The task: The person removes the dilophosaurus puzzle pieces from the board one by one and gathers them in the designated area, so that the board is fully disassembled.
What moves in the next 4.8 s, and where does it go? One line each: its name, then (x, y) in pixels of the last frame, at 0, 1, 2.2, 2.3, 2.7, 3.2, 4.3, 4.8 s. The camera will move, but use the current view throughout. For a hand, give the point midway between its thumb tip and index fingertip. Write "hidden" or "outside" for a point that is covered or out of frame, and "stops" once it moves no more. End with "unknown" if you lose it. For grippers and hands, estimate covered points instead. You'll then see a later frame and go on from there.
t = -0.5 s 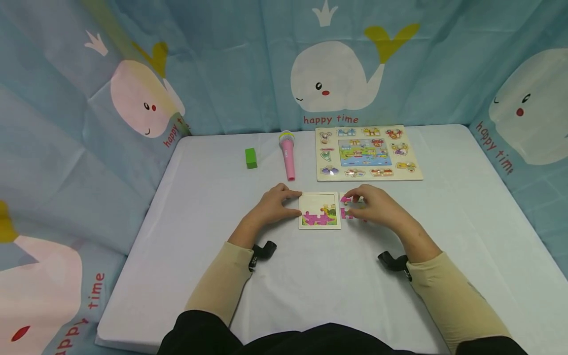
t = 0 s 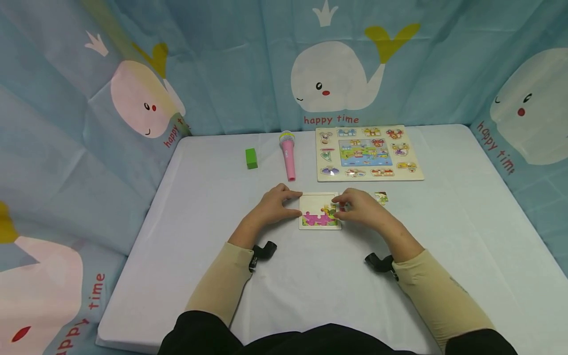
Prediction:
yellow and green puzzle piece: (329, 210) (328, 210) (353, 199) (358, 198) (374, 200) (382, 207) (382, 214) (382, 214)
right hand: (329, 211) (328, 212) (351, 200) (355, 199) (372, 200) (383, 208) (375, 207) (349, 206)

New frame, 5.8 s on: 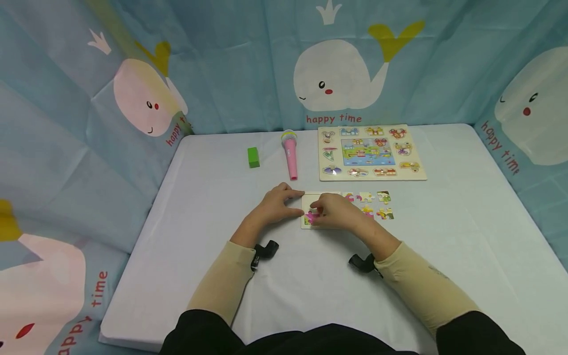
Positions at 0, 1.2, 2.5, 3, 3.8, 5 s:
pink and green corner puzzle piece: (310, 219) (312, 216) (338, 217) (351, 231) (351, 234) (352, 236)
right hand: (307, 217) (304, 220) (337, 220) (348, 232) (346, 231) (318, 222)

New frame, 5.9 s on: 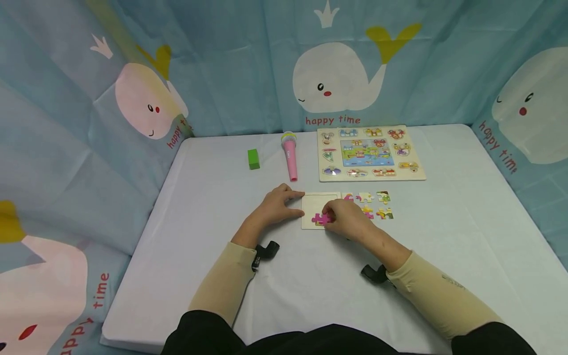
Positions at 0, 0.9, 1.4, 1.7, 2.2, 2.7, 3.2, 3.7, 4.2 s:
pink puzzle piece: (321, 219) (343, 224) (362, 229) (368, 232) (369, 234) (367, 234) hidden hidden hidden
right hand: (319, 223) (342, 227) (364, 232) (368, 234) (371, 237) (361, 226) (337, 221) (326, 222) (328, 220)

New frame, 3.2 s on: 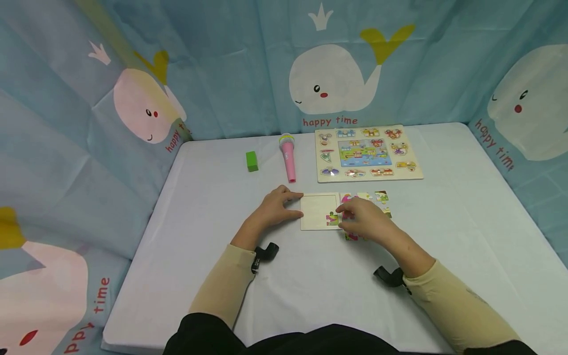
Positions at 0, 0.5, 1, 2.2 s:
green corner puzzle piece with pink: (333, 220) (332, 219) (332, 218) (358, 216)
right hand: (335, 221) (325, 223) (326, 221) (348, 219)

